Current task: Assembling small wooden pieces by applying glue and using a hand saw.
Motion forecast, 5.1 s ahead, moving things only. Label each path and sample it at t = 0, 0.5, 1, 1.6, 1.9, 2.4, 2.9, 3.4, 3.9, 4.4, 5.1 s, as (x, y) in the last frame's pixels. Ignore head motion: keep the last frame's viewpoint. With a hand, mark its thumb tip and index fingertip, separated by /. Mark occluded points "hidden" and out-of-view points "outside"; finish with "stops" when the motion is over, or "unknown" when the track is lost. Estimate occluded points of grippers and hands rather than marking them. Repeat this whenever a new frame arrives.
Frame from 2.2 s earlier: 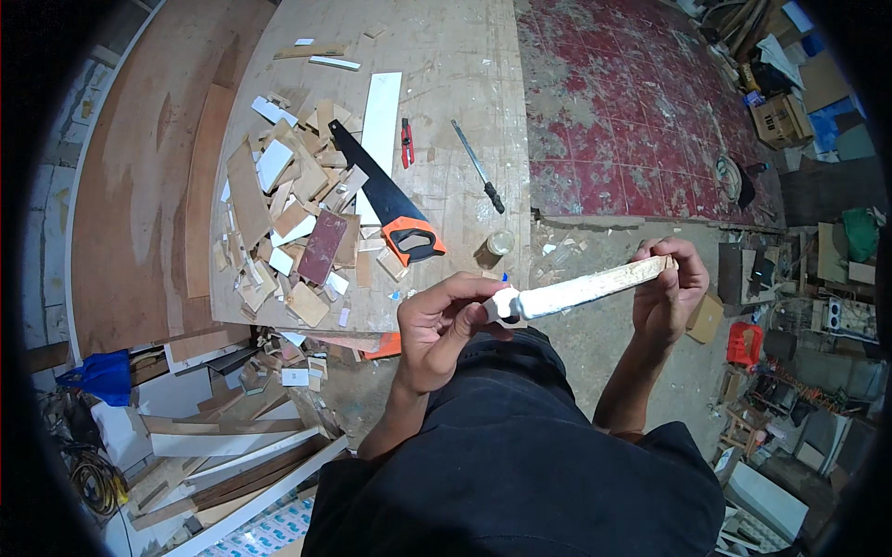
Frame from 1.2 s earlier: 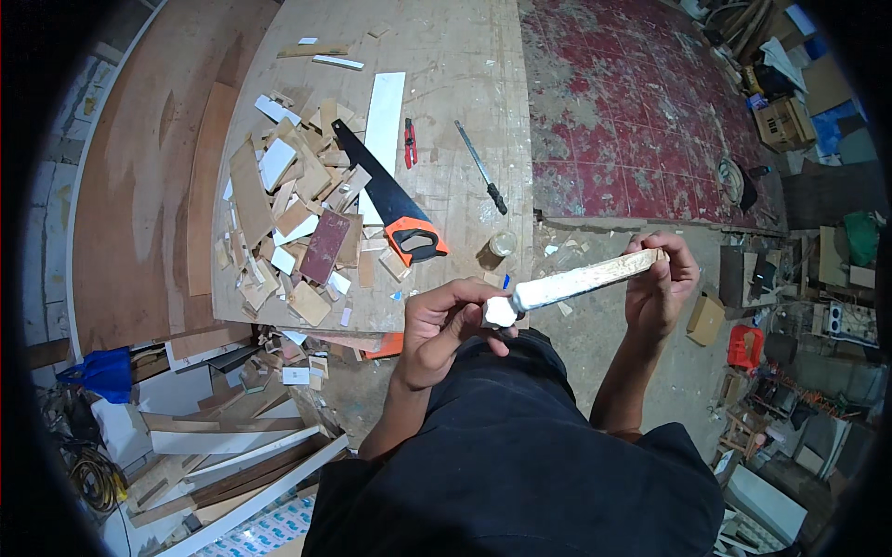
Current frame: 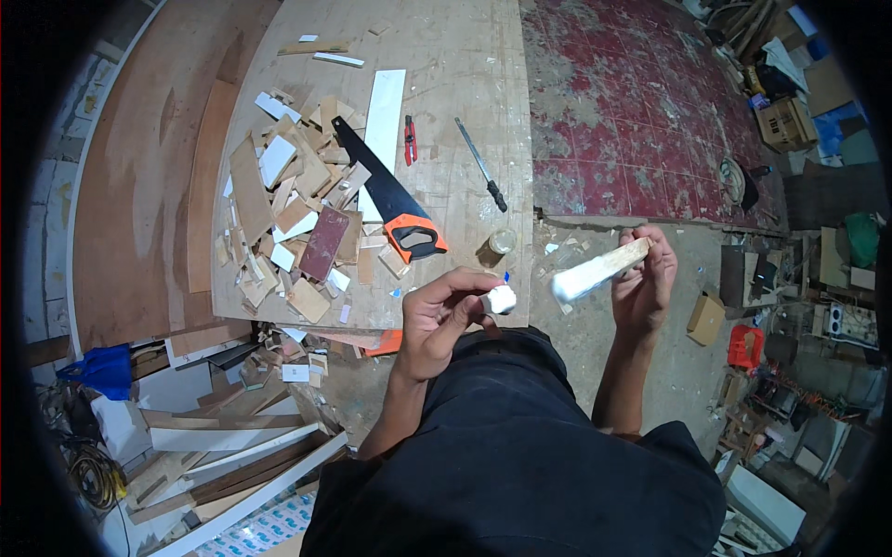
flat wooden glue stick: (601, 269) (535, 240) (519, 243) (510, 241) stops
small wooden peg: (499, 299) (383, 317) (379, 346) (439, 322) (443, 322) (464, 321) (454, 309) (453, 305) (451, 304) stops
left hand: (474, 299)/(491, 283) (372, 326)/(375, 306) (382, 352)/(369, 340) (444, 327)/(431, 310) (444, 329)/(434, 310) (438, 339)/(423, 325) (424, 344)/(411, 335) stops
right hand: (657, 249)/(637, 230) (561, 227)/(565, 227) (520, 242)/(524, 234) (456, 334)/(447, 316) (450, 336)/(446, 322) (460, 327)/(457, 317) (460, 316)/(457, 305) (457, 311)/(458, 301) (453, 314)/(459, 302) (450, 311)/(453, 304) (454, 312)/(452, 304)

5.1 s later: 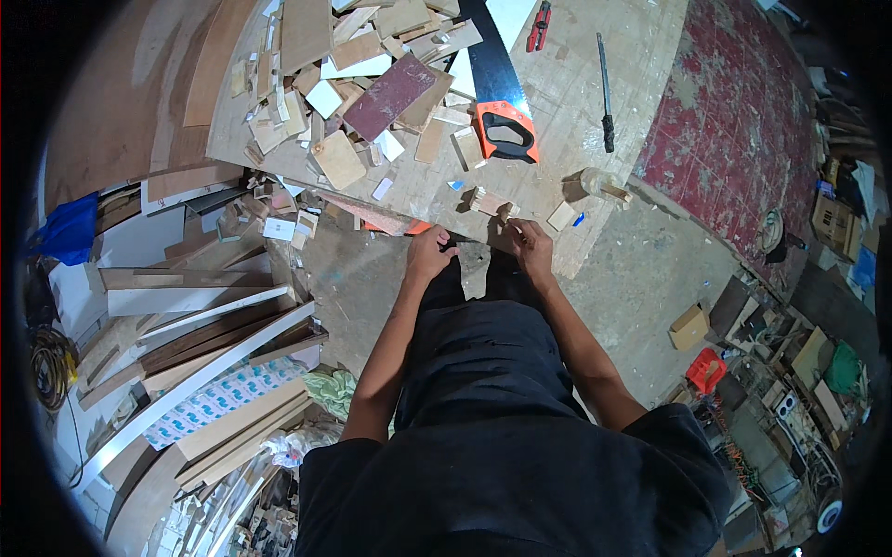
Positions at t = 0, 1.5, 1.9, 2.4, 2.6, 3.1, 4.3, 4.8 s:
miniature wooden bench assembly: (492, 203) (492, 203) (488, 204) (481, 199) (486, 194) (599, 47) (616, 5) (616, 5)
left hand: (457, 252)/(445, 238) (463, 243)/(451, 227) (469, 228)/(460, 206) (433, 248)/(421, 235) (425, 250)/(412, 239) (470, 208)/(432, 211) (465, 217)/(432, 214) (471, 201)/(444, 216)
right hand: (511, 230)/(512, 221) (510, 230)/(514, 220) (497, 218)/(513, 189) (497, 208)/(497, 190) (495, 203)/(498, 188) (589, 72)/(601, 68) (686, 44)/(693, 47) (640, 141)/(644, 140)

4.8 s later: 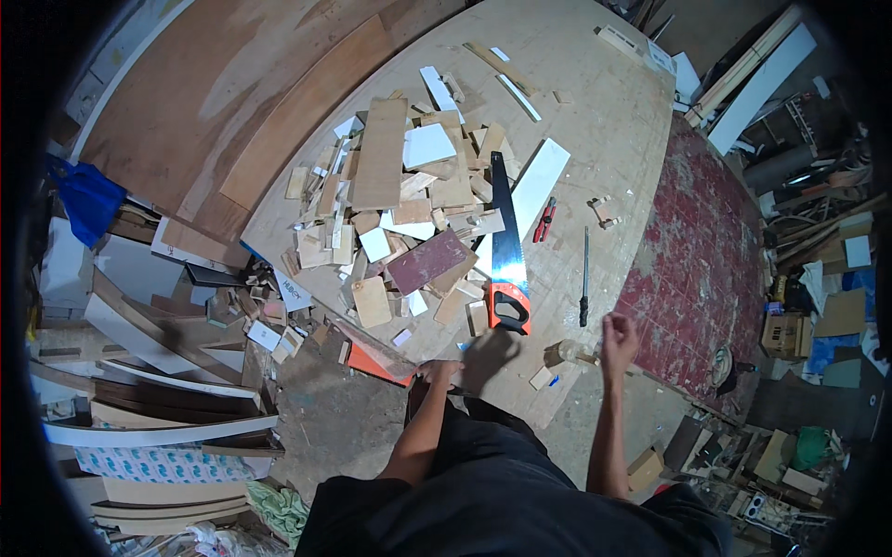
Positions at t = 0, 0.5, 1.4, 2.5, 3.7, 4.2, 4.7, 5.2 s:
miniature wooden bench assembly: (602, 213) (602, 213) (598, 208) (619, 220) (636, 204) (610, 196) (601, 200) (600, 202)
left hand: (455, 359)/(428, 369) (430, 352)/(448, 353) (461, 421)/(434, 409) (598, 228)/(589, 207) (625, 217)/(615, 194) (602, 207)/(596, 192) (591, 211)/(586, 199) (591, 212)/(584, 200)
right hand: (608, 317)/(610, 315) (570, 317)/(579, 313) (589, 216)/(599, 211) (608, 222)/(603, 218) (648, 272)/(628, 265) (630, 339)/(615, 338) stops

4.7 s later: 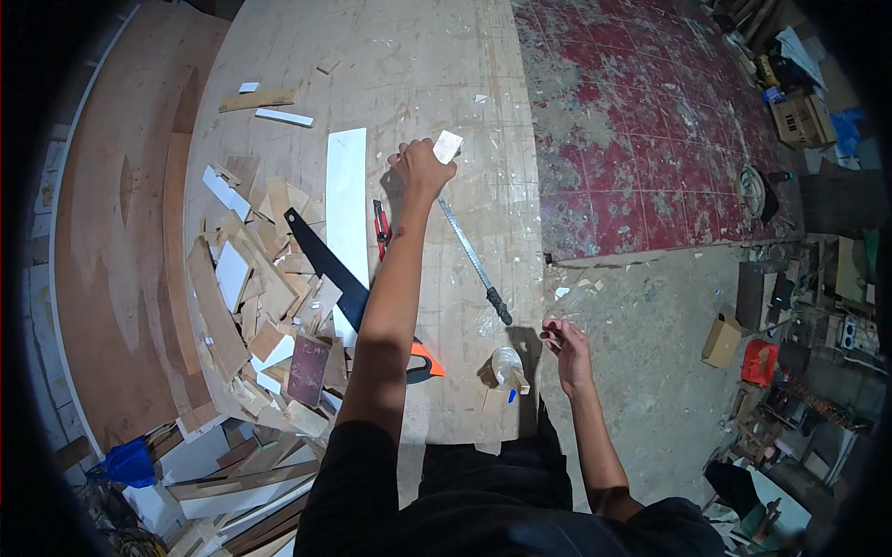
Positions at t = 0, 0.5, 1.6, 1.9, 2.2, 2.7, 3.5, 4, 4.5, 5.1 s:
rounded board with one white face: (305, 419) (305, 419) (305, 419) (300, 415) (296, 422) (294, 433) (285, 468) (293, 545) outside outside
thick rectangular wood block: hidden hidden hidden (402, 371) (395, 363) (384, 353) stops
left hand: (447, 165)/(434, 154) (448, 167)/(432, 157) (386, 429)/(375, 424) (331, 404)/(306, 403) (322, 404)/(295, 408) (292, 429)/(299, 413) (302, 457)/(302, 440) (309, 515)/(301, 513) (307, 543)/(296, 533) outside/(261, 541)
right hand: (565, 322)/(546, 323) (571, 323)/(550, 324) (410, 369)/(420, 356) (405, 402)/(420, 388) (409, 387)/(408, 366) (403, 347)/(410, 346) (322, 465)/(321, 456) (323, 504)/(312, 501) (334, 533)/(328, 521) (341, 533)/(329, 521)

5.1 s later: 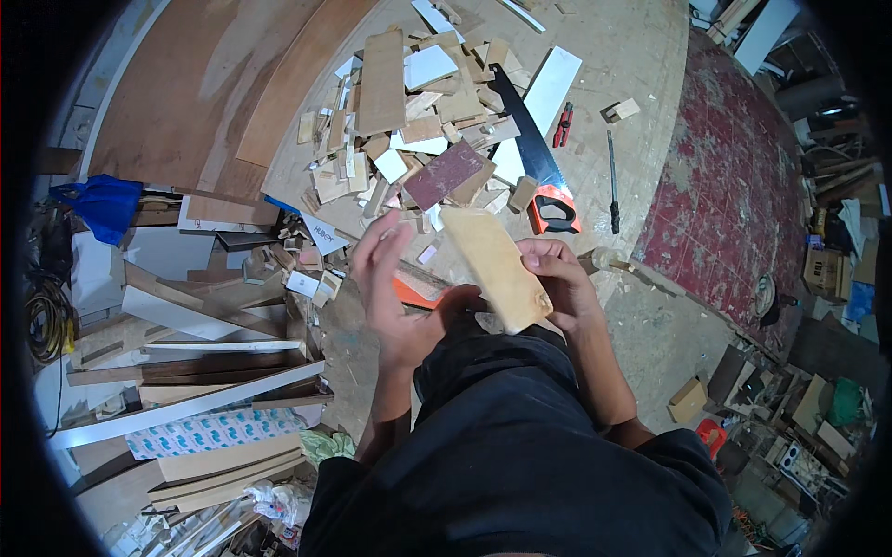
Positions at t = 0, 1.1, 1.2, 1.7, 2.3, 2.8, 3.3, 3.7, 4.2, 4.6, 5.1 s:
rounded board with one white face: (496, 269) (453, 273) (446, 285) (404, 327) (386, 328) (387, 322) (379, 330) (390, 314) (389, 295) (417, 265) (437, 250)
small lilac-white wood piece: (426, 253) (426, 253) (426, 253) hidden hidden (476, 246) (488, 255) stops
narrow plywood strip: hidden (399, 217) (399, 217) (399, 217) (399, 217) (399, 217) (399, 217) (398, 213) (407, 247) (511, 264) (508, 263)
left hand: (475, 284)/(417, 224) (437, 271)/(445, 264) (440, 286)/(445, 281) (390, 323)/(398, 321) (376, 322)/(386, 326) (380, 317)/(389, 323) (375, 327)/(384, 328) (397, 312)/(396, 309) (383, 288)/(395, 288) (432, 269)/(416, 258) (450, 268)/(423, 238)
right hand: (528, 262)/(504, 253) (473, 300)/(476, 309) (471, 309)/(477, 314) (443, 266)/(437, 253) (430, 237)/(444, 220) (469, 243)/(475, 230) (438, 235)/(443, 231) (415, 233)/(409, 217) (421, 241)/(408, 246) (511, 263)/(524, 261) (513, 255)/(516, 256)

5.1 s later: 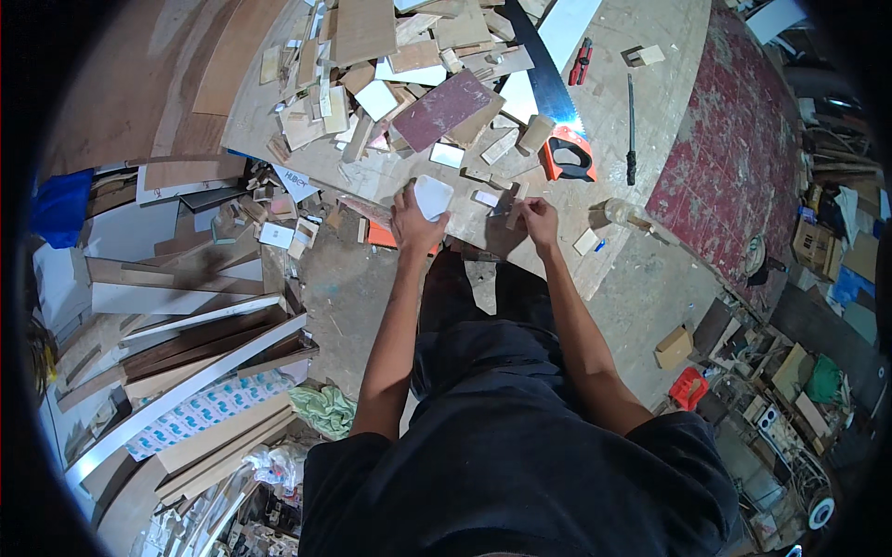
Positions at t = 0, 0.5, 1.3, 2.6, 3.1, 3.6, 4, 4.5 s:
narrow plywood strip: (514, 212) (532, 208) (513, 183) (514, 206) (520, 197) (512, 203) stops
short plywood block: (475, 174) (477, 180) (480, 189) (481, 203) stops
left hand: (447, 216)/(415, 183) (477, 200)/(485, 173) (478, 198)/(473, 186) (483, 210)/(473, 203) (491, 216)/(476, 198) (491, 222)/(481, 190) stops
right hand: (518, 201)/(521, 203) (535, 212)/(533, 215) (502, 191)/(519, 187) (502, 214)/(506, 206) (511, 207)/(517, 192) (505, 218)/(507, 189) stops

